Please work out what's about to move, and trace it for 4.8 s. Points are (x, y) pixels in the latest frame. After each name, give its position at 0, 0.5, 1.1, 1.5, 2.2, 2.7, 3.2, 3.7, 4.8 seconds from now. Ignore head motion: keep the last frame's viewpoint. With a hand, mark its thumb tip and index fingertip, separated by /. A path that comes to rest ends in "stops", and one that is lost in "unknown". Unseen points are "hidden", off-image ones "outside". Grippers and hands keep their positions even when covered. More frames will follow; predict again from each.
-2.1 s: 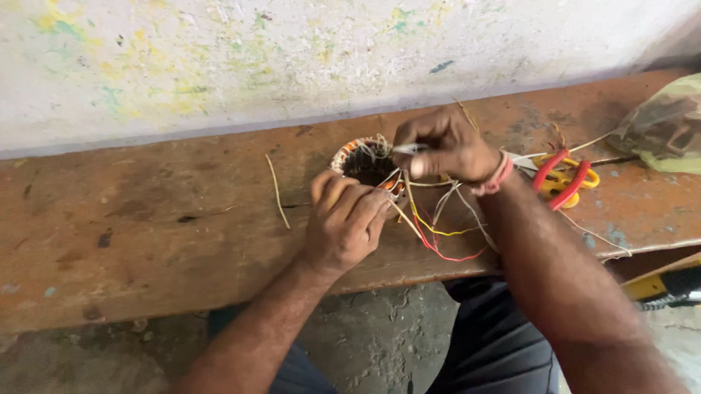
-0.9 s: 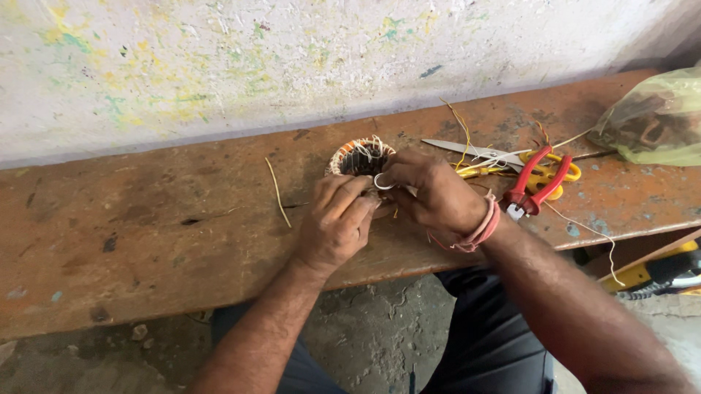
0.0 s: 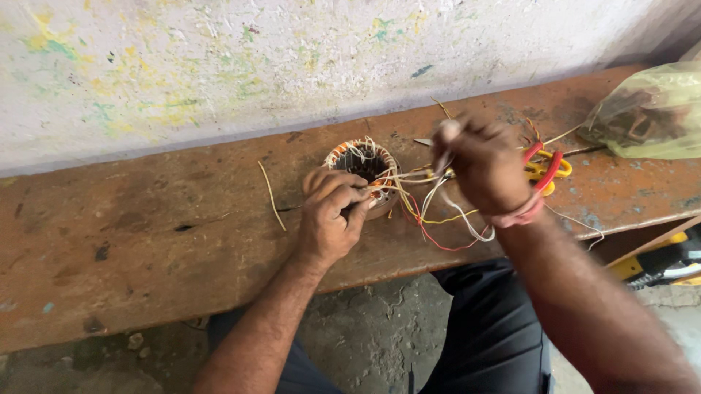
long white binding string: (439, 184) (495, 84) (486, 156) stops
left hand: (371, 198)/(363, 198) (372, 201)/(365, 196) (373, 201)/(367, 194) (376, 201)/(369, 188) (372, 201)/(369, 188) (371, 201)/(368, 185) (377, 201)/(373, 192) stops
right hand: (449, 126)/(446, 138) (535, 19)/(559, 13) (401, 212)/(414, 188) (409, 190)/(405, 184) (411, 188)/(394, 171) (397, 198)/(379, 182) (394, 200)/(380, 186) (397, 195)/(381, 189) (521, 110)/(515, 113)

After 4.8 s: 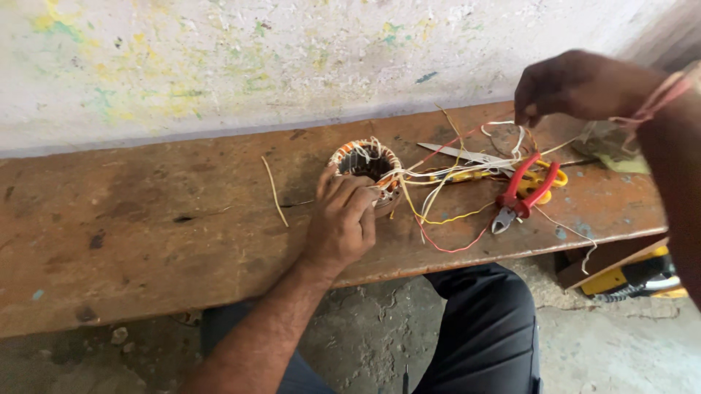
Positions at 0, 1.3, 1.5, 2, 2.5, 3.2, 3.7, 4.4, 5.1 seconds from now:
left hand: (371, 202)/(376, 195) (374, 200)/(379, 194) (374, 199)/(380, 192) (375, 199)/(379, 193) (376, 200)/(382, 193) (380, 198)/(383, 193) (381, 197)/(384, 191) (380, 197)/(385, 170) (381, 197)/(385, 180)
right hand: (520, 121)/(513, 124) (435, 206)/(427, 198) (428, 191)/(427, 188) (409, 194)/(399, 172) (401, 233)/(405, 207) (435, 195)/(440, 188) (422, 203)/(420, 190) (407, 183)/(392, 182) (408, 198)/(392, 186)

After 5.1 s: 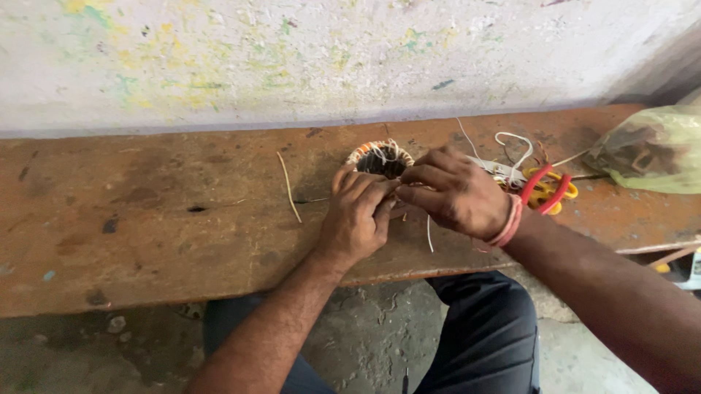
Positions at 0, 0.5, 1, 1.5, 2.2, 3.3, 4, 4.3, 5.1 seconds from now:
left hand: (391, 200)/(396, 183) (389, 201)/(396, 183) (391, 201)/(396, 194) (388, 205)/(392, 188) (388, 197)/(383, 196) (394, 193)/(387, 197) (394, 197)/(388, 198) (395, 223)/(390, 196) (388, 210)/(386, 206)
right hand: (419, 202)/(404, 189) (408, 193)/(402, 181) (404, 190)/(396, 181) (400, 191)/(398, 188) (428, 196)/(414, 189) (456, 160)/(439, 151) (402, 191)/(397, 185) (403, 191)/(402, 189) (402, 205)/(396, 194)

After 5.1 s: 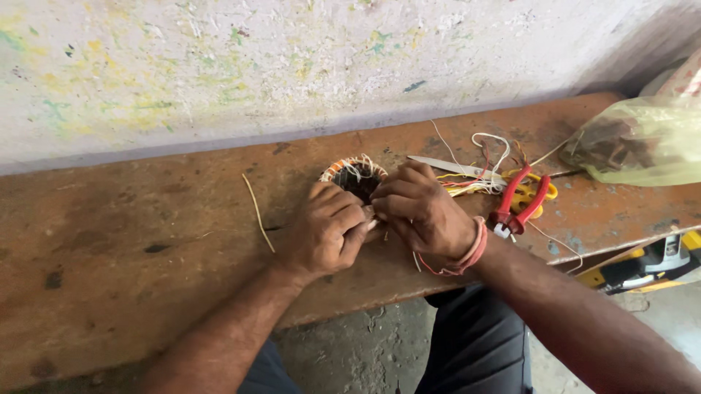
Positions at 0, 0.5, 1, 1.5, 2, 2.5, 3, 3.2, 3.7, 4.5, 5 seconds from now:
left hand: (367, 224)/(365, 219) (374, 220)/(367, 222) (374, 220)/(368, 218) (362, 233)/(355, 188) (368, 218)/(363, 212) (365, 217)/(361, 212) (367, 217)/(358, 213) (366, 216)/(357, 216) (341, 225)/(343, 200) (349, 202)/(352, 189) (341, 203)/(338, 210)
right hand: (382, 217)/(374, 206) (378, 232)/(375, 206) (377, 229)/(376, 207) (374, 229)/(375, 211) (371, 226)/(375, 210) (371, 226)/(374, 217) (371, 224)/(378, 223) (369, 224)/(376, 223) (367, 222)/(375, 214) stops

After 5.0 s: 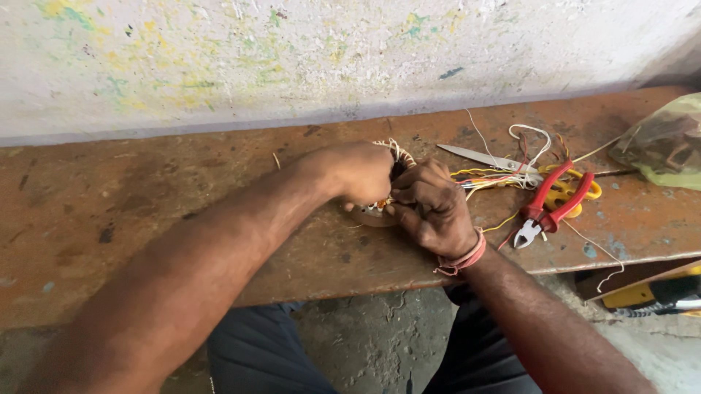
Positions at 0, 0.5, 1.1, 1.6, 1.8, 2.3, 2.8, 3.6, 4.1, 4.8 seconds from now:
long white binding string: (530, 164) (530, 164) (530, 164) (530, 164) (530, 164) (530, 164) (530, 164) (530, 164) (423, 173) (418, 148)
left hand: (367, 190)/(364, 196) (385, 184)/(395, 171) (391, 208)/(381, 177) (388, 190)/(385, 185) (388, 179)/(400, 175) (389, 182)/(399, 154) (390, 207)/(388, 193) (390, 209)/(392, 202) stops
right hand: (391, 211)/(400, 203) (389, 210)/(400, 199) (394, 208)/(399, 198) (392, 210)/(399, 200) (390, 210)/(400, 199) (389, 211)/(399, 198) (393, 208)/(402, 198) (441, 185)/(431, 172) (435, 179)/(436, 178) (430, 122)/(413, 150)

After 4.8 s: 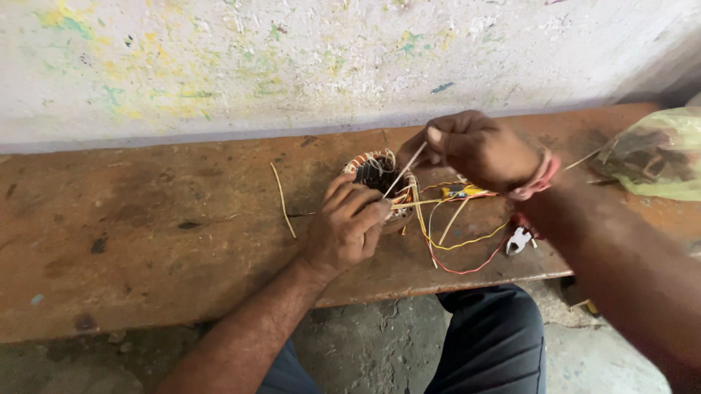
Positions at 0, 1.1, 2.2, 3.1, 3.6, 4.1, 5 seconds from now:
long white binding string: (414, 159) (397, 176) (393, 253) (396, 285) (473, 256) (476, 248) (450, 284)
left hand: (382, 218)/(386, 207) (384, 217)/(388, 205) (388, 206)/(388, 196) (397, 272)/(404, 238) (399, 284)/(401, 269) (391, 285)/(395, 275) (387, 301)/(385, 301)
right hand: (424, 134)/(408, 161) (360, 124)/(381, 145) (394, 277)/(394, 284) (399, 333)/(403, 322) (618, 203)/(632, 230) (678, 184)/(668, 187) (628, 206)/(597, 238)

